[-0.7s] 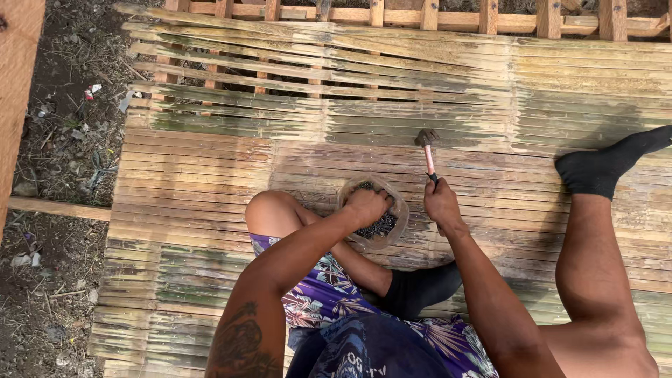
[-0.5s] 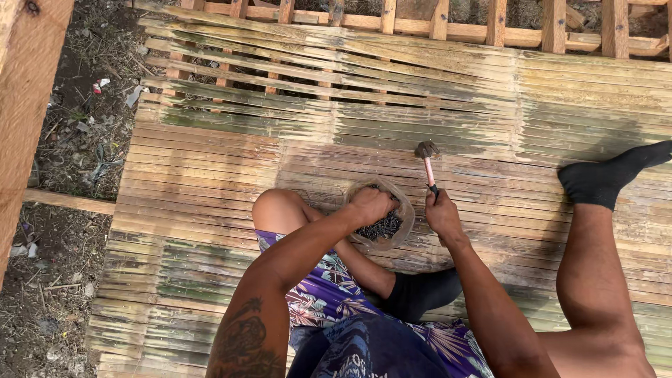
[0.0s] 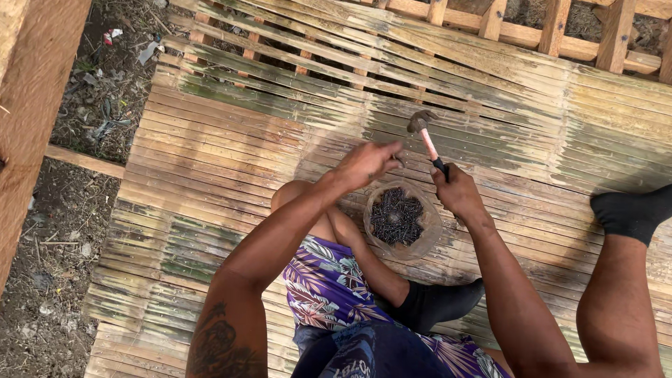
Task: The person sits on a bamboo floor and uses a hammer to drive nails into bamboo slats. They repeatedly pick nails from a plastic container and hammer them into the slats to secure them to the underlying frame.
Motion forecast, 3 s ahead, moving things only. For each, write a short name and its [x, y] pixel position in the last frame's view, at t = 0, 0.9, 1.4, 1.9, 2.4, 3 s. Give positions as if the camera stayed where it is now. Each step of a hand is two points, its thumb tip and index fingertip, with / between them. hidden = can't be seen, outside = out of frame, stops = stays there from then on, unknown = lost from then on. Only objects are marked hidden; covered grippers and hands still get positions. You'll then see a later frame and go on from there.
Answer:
claw hammer with pink and black handle: [428, 144] [378, 93] [392, 105] [429, 81] [436, 92] [388, 118]
small metal nail: [402, 160] [357, 92] [362, 101] hidden hidden hidden
left hand: [397, 169]/[398, 159] [354, 97]/[353, 90] [361, 104]/[360, 99] [342, 99]/[330, 72] [344, 99]/[326, 75] [339, 102]/[330, 75]
right hand: [433, 171]/[440, 179] [387, 117]/[392, 118] [402, 129]/[409, 132] [423, 108]/[424, 117] [415, 109]/[413, 114] [401, 136]/[412, 140]

